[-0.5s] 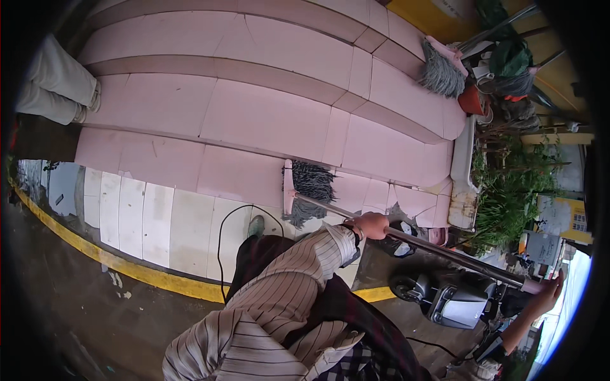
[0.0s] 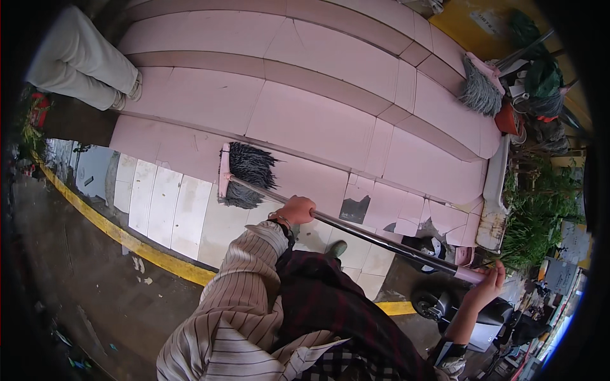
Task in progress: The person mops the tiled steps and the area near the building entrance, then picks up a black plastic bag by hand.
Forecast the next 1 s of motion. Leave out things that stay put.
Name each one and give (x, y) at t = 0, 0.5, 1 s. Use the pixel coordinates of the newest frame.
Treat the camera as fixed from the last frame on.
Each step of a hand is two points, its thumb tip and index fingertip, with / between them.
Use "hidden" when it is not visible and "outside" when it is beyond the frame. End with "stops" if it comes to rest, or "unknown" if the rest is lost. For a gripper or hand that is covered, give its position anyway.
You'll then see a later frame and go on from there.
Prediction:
string mop with pink head and metal handle: (274, 196) (280, 215) (395, 240)
left hand: (310, 216)/(309, 215) (321, 241)/(321, 238) (433, 281)/(435, 276)
right hand: (496, 269)/(497, 261) (482, 289)/(484, 283) unknown

